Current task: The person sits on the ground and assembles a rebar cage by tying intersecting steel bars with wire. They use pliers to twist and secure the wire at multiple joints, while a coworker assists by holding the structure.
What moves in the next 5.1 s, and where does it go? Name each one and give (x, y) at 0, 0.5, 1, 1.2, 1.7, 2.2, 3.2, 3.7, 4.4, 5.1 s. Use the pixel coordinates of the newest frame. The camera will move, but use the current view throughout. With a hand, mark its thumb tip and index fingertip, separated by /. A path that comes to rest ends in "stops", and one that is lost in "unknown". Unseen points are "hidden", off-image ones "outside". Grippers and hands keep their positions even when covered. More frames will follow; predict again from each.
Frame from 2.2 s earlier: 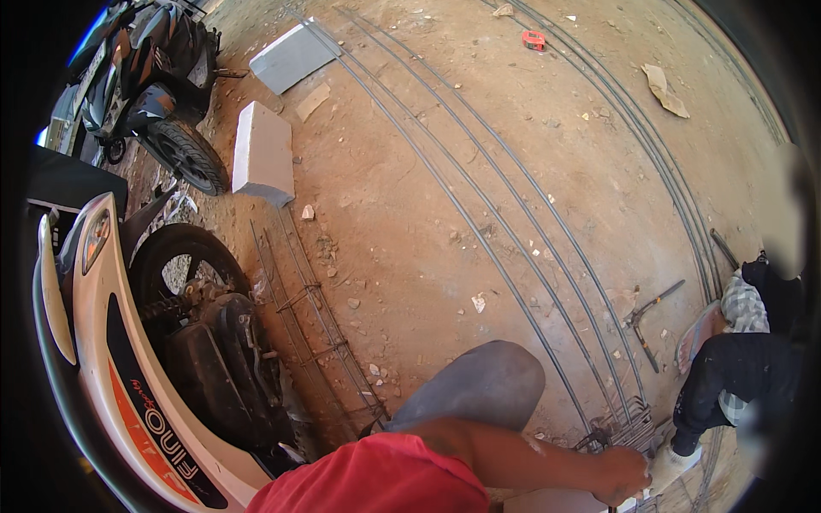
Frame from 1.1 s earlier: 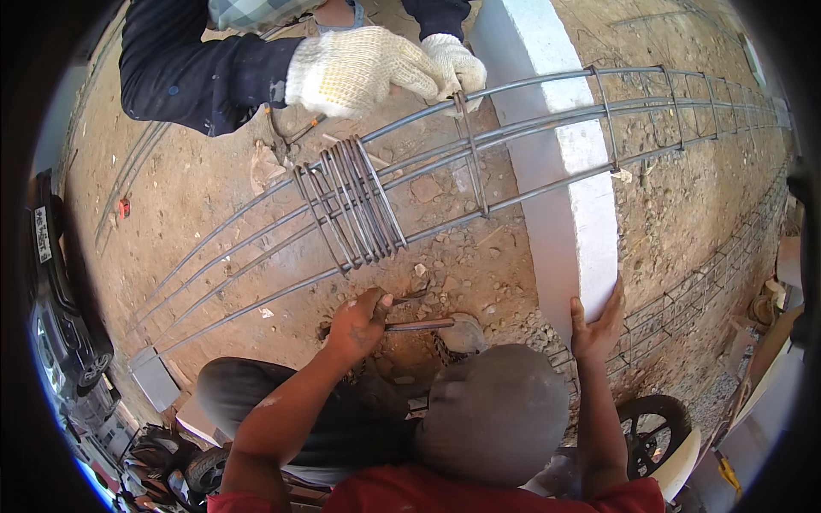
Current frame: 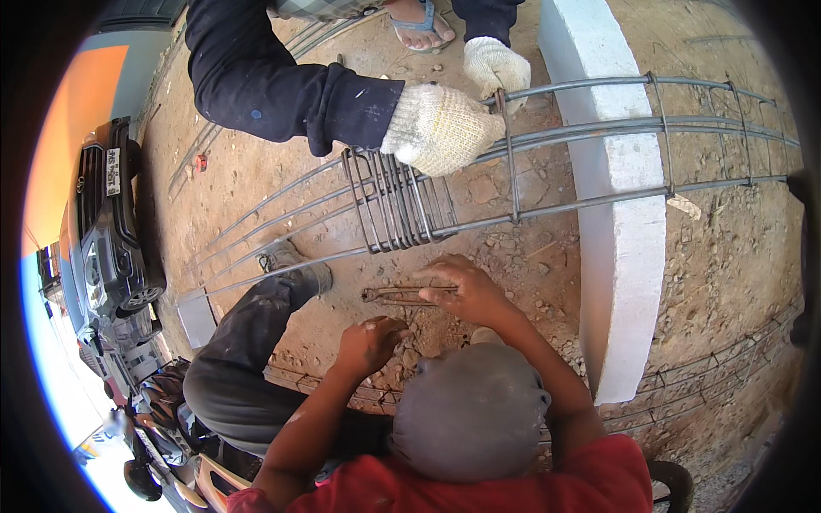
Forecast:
pale pink measuring stick: hidden hidden (399, 129) (399, 129) (399, 129) (399, 129) (471, 186) (469, 275) (529, 212) (453, 278)
bunch of steel stirrups: (398, 200) (398, 200) (398, 200) (398, 200) (398, 200) (398, 200) (398, 200) (397, 188) (403, 183) (374, 191)
thin tie wire: hidden (416, 310) (424, 312) (436, 311) (438, 313) (439, 315) hidden hidden hidden hidden
left hand: (406, 333)/(403, 325) (407, 326)/(402, 324) (419, 325)/(414, 326) (427, 325)/(421, 326) (431, 322)/(428, 323) (432, 332)/(431, 332) (396, 335)/(395, 329) (382, 230)/(360, 201) (410, 192)/(369, 163) (373, 211)/(335, 168)
right hand: (428, 294)/(426, 275) (522, 375)/(514, 365) (556, 386)/(550, 377) (560, 396)/(554, 387) (565, 427)/(559, 418) (557, 422)/(551, 415) (467, 171)/(471, 161) (484, 319)/(488, 311) (545, 275)/(546, 262) (510, 283)/(511, 272)

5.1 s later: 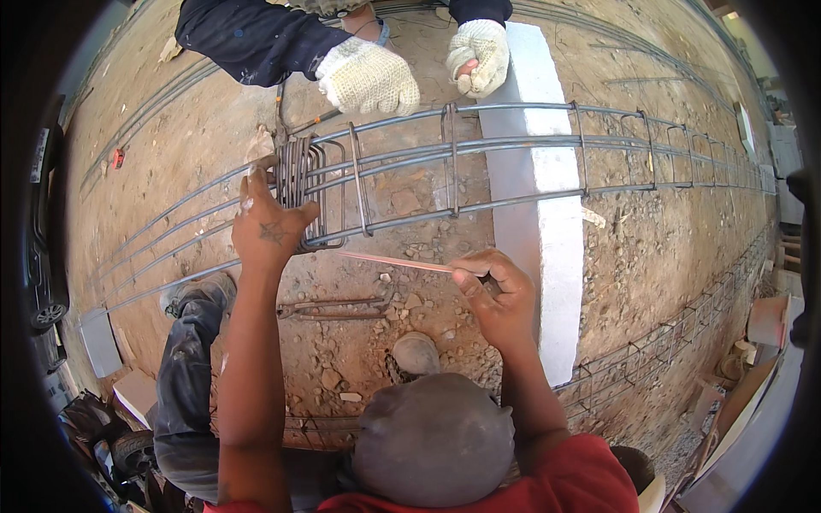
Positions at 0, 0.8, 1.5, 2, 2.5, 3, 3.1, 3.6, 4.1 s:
pale pink measuring stick: (404, 263) (341, 266) (218, 190) (109, 324) (283, 246) (290, 241) (293, 241) (305, 238) (236, 253)
bunch of steel stirrups: (305, 192) (284, 201) (284, 207) (156, 244) (157, 259) stops
single rectangular steel stirrup: (359, 180) (359, 180) (359, 180) (359, 180) (360, 173) (364, 174) (363, 172) (364, 179) (269, 209)
thin tie wire: hidden hidden hidden hidden (253, 333) (250, 246) (255, 246) (258, 241) hidden
left hand: (305, 210)/(273, 162) (275, 175)/(234, 163) (262, 205)/(252, 203) (130, 256)/(124, 252) (203, 289)/(206, 305) (298, 235)/(305, 246) (298, 234)/(304, 243) (286, 238)/(292, 240) (226, 259)/(232, 259)
right hand: (451, 273)/(450, 264) (412, 266)/(413, 252) (260, 186)/(265, 185) (134, 284)/(140, 282) (342, 233)/(344, 226) (352, 236)/(350, 231) (353, 236)/(349, 230) (367, 204)/(377, 191) (276, 232)/(277, 217)

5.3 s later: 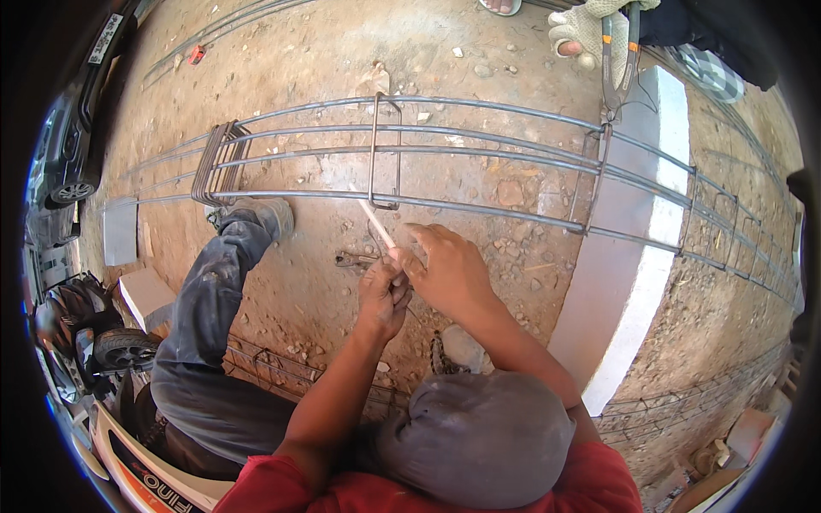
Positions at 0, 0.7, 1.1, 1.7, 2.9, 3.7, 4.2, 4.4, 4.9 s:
pale pink measuring stick: (381, 231) (443, 200) (476, 203) (476, 207) (476, 207) (468, 205) (462, 203) (468, 201) (485, 221)
single rectangular steel stirrup: (382, 151) (375, 151) (381, 150) (433, 151) stops
thin tie wire: hidden hidden hidden (400, 184) (407, 159) (403, 168) hidden hidden hidden
left hand: (393, 257)/(396, 264) (338, 199)/(361, 191) (355, 183)/(385, 182) (414, 183)/(432, 189) (421, 210)/(408, 193) (417, 206)/(404, 192) (410, 196)/(396, 188) (415, 195)/(402, 188) (430, 195)/(412, 192)
right hand: (398, 249)/(405, 237) (503, 206)/(500, 197) (529, 214)/(528, 203) (532, 216)/(527, 203) (531, 232)/(518, 208) (518, 232)/(507, 203) (511, 224)/(502, 201) (516, 224)/(504, 200) (536, 254)/(528, 228)

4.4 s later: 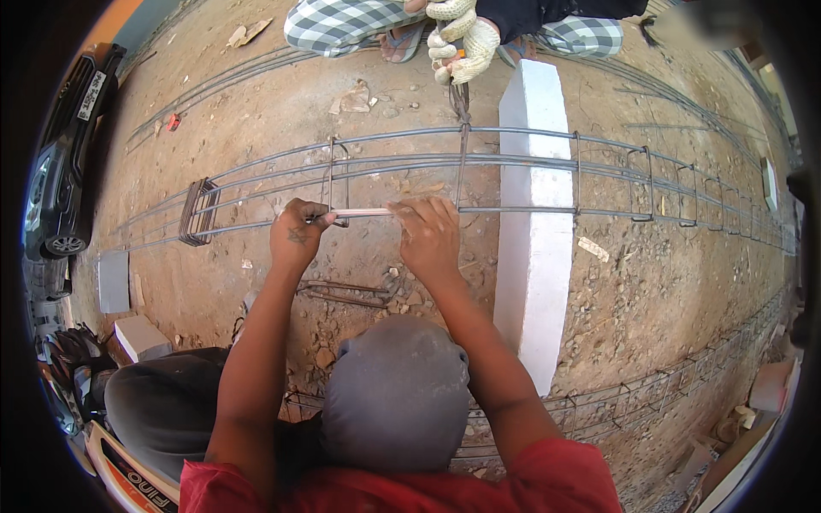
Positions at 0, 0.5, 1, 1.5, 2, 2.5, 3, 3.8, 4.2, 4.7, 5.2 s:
pale pink measuring stick: (366, 212) (374, 222) (376, 258) stops
single rectangular steel stirrup: (336, 181) (341, 182) (343, 179) (349, 176) stops
thin tie wire: hidden hidden hidden (349, 214) (359, 199) (372, 208) (423, 227) hidden hidden hidden hidden
left hand: (333, 217)/(324, 213) (343, 215)/(331, 215) (346, 216)/(337, 216) (347, 219)/(341, 218) (348, 217)/(341, 217) (350, 219)/(340, 212) (353, 219)/(345, 198) (351, 216)/(344, 201) (354, 216)/(342, 197) (356, 216)/(332, 208) (358, 214)/(337, 208)
right hand: (410, 223)/(392, 205) (430, 244)/(410, 221) (445, 216)/(448, 208) (337, 195)/(357, 209) (362, 170)/(364, 169) (374, 180)/(378, 180) (425, 193)/(422, 194) (401, 246)/(397, 252) (444, 253)/(437, 255) (402, 298)/(400, 293) (401, 306)/(405, 306)

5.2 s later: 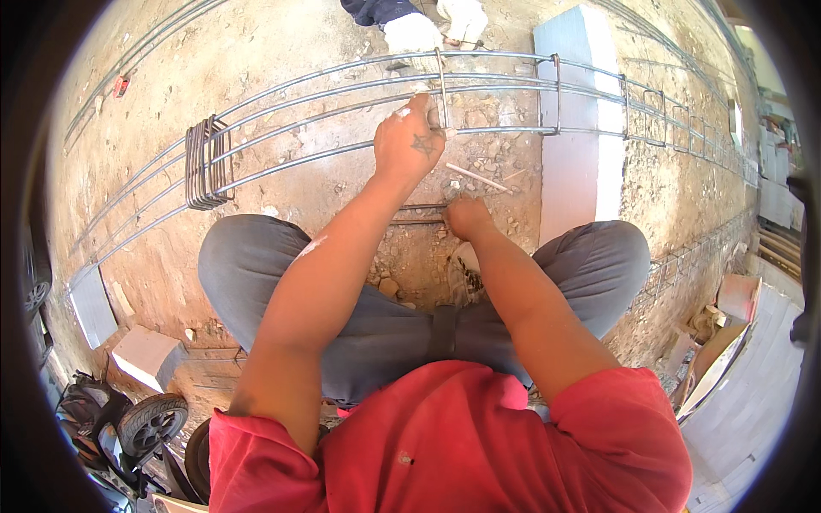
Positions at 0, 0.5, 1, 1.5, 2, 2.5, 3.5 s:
thin tie wire: hidden (453, 146) (444, 135) (441, 135) (438, 138) (433, 132) (438, 139)
left hand: (446, 130)/(424, 125) (440, 131)/(426, 111) (442, 132)/(434, 110) (442, 131)/(436, 121) (441, 130)/(434, 123) (432, 117)/(438, 119) (436, 141)/(433, 134)
right hand: (452, 218)/(453, 218) (456, 153)/(450, 149) (440, 134)/(439, 127) (439, 141)/(440, 132) (431, 146)/(439, 137) (429, 138)/(439, 140) (433, 141)/(442, 121)

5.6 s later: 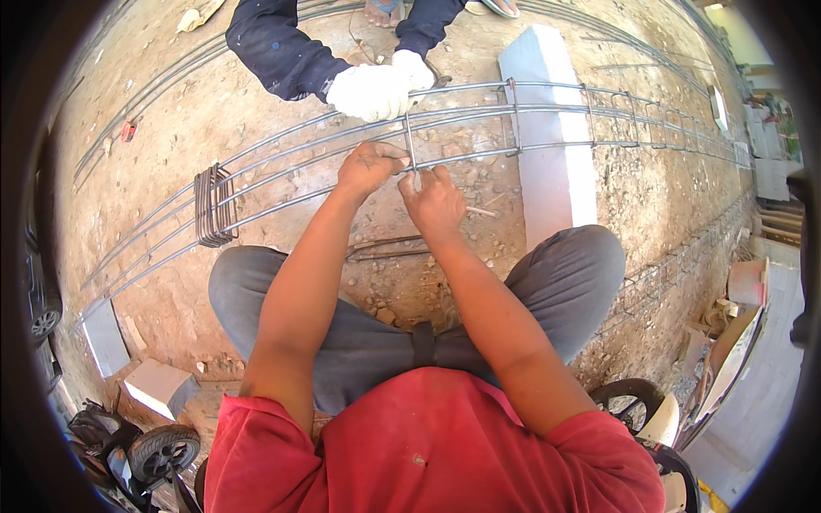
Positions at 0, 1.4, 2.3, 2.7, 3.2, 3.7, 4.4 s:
single rectangular steel stirrup: (410, 141) (411, 122) (413, 125) (424, 120) (419, 119) (414, 127) hidden
thin tie wire: (412, 168) (412, 161) (422, 162) (426, 150) (423, 145) hidden hidden
left hand: (405, 164)/(403, 159) (421, 184)/(408, 168) (420, 153)/(414, 148) (434, 145)/(425, 130) (419, 127)/(415, 113) (216, 154)/(202, 150) (392, 187)/(388, 208)
right hand: (407, 176)/(420, 176) (412, 164)/(420, 159) (426, 176)/(426, 168) (425, 161)/(430, 166) (431, 170)/(431, 153) (421, 169)/(432, 159) (398, 193)/(403, 185)

